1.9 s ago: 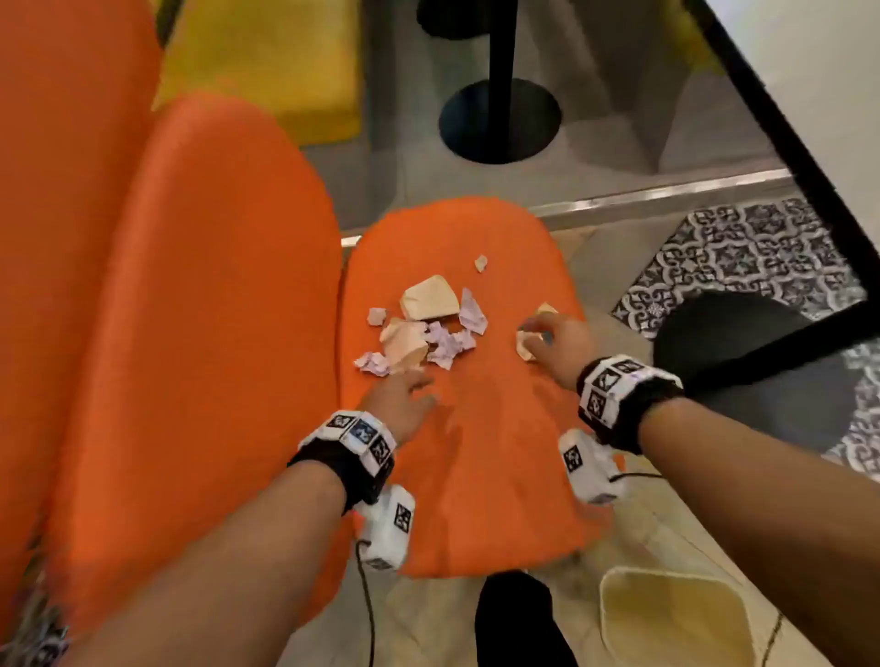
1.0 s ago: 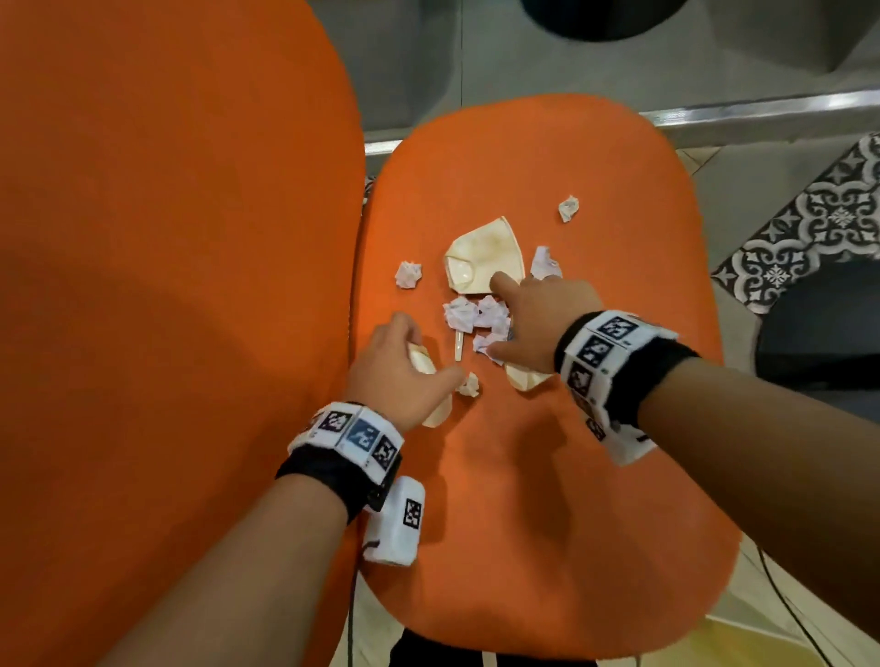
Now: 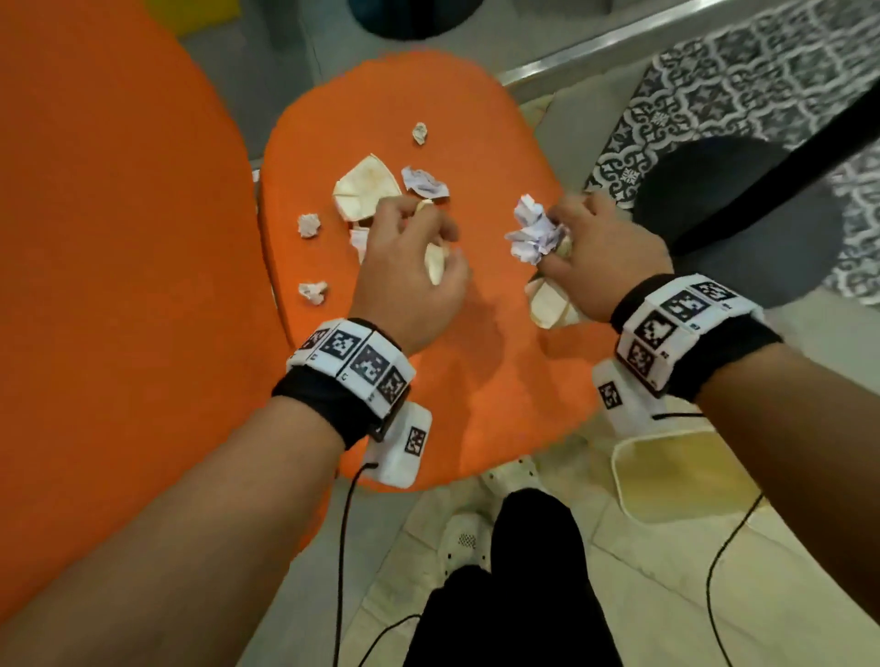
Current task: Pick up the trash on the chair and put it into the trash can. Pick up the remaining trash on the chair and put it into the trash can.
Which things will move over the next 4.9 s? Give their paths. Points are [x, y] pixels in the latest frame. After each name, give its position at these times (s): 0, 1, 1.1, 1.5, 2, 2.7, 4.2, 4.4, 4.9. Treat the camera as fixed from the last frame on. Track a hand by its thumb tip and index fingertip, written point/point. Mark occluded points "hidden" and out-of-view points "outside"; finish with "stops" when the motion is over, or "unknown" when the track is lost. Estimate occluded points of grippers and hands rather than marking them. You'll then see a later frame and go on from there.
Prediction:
flattened cream paper cup: [366, 187] [366, 187] [366, 187] [366, 187] [366, 187] [366, 187] [386, 141] [392, 133] [403, 181]
crushed printed paper cup: [551, 298] [687, 497] [687, 497] hidden hidden hidden hidden hidden hidden
crushed cream paper cup: [433, 254] [652, 500] [652, 500] hidden hidden hidden hidden hidden hidden
folded lilac paper scrap: [425, 183] [425, 183] [425, 183] [425, 183] [425, 183] [425, 183] [390, 118] [405, 124] [447, 139]
thin white paper strip: [354, 261] [354, 261] [354, 261] [354, 261] [354, 261] [379, 256] [310, 209] [316, 198] [325, 195]
left hand: [455, 252]/[454, 241] [657, 448]/[664, 431] [645, 420]/[648, 403] [393, 304]/[382, 262] [297, 270]/[289, 261] [371, 218]/[358, 254] [312, 221]/[301, 218] [318, 207]/[307, 210] [329, 203]/[316, 205]
right hand: [536, 250]/[550, 221] [708, 448]/[695, 431] [687, 418]/[672, 401] [418, 274]/[393, 247] [347, 238]/[333, 233] [402, 160]/[401, 143] [374, 168]/[388, 115] [352, 119]/[401, 114] [391, 151]/[405, 145]

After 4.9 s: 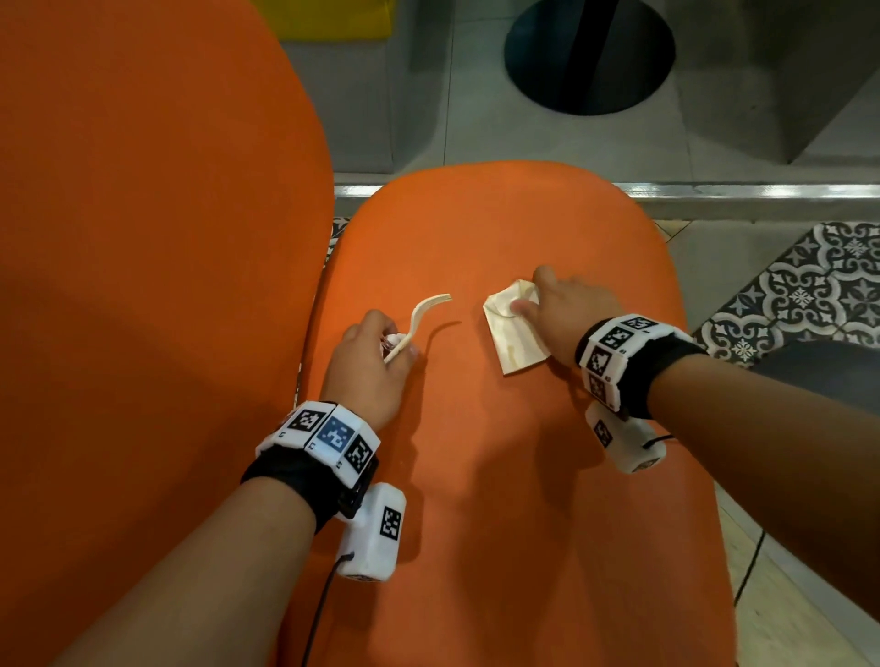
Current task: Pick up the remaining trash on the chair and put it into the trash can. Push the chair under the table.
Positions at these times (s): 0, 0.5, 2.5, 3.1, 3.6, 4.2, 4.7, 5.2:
orange chair: [344, 399] [344, 399] [344, 399] [344, 399] [344, 399] [344, 399] [420, 363] [552, 407]
flattened cream paper cup: [516, 327] [622, 458] hidden hidden hidden hidden hidden hidden
folded lilac paper scrap: [615, 365] [687, 448] hidden hidden hidden hidden hidden hidden
small pale paper ball: [393, 344] [458, 424] hidden hidden hidden hidden hidden hidden
thin white paper strip: [415, 318] [509, 374] hidden hidden hidden hidden hidden hidden
left hand: [417, 343]/[400, 336] [497, 440]/[485, 417] unknown
right hand: [519, 297]/[538, 291] [655, 451]/[684, 448] unknown

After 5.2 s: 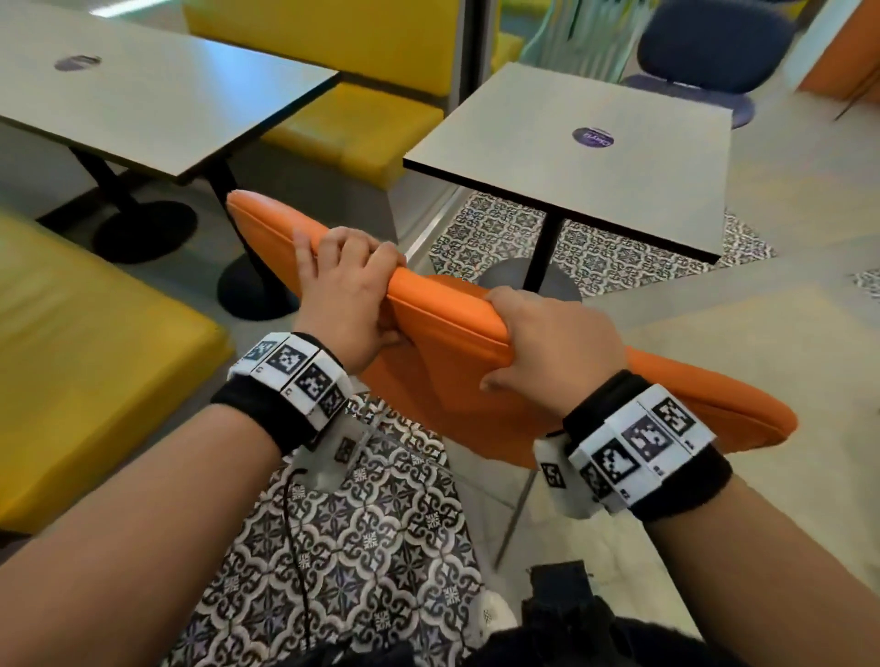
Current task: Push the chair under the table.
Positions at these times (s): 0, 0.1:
orange chair: [474, 358] [479, 338]
left hand: [408, 337]/[401, 260] [421, 311]/[415, 237]
right hand: [476, 386]/[491, 318] [486, 356]/[502, 298]

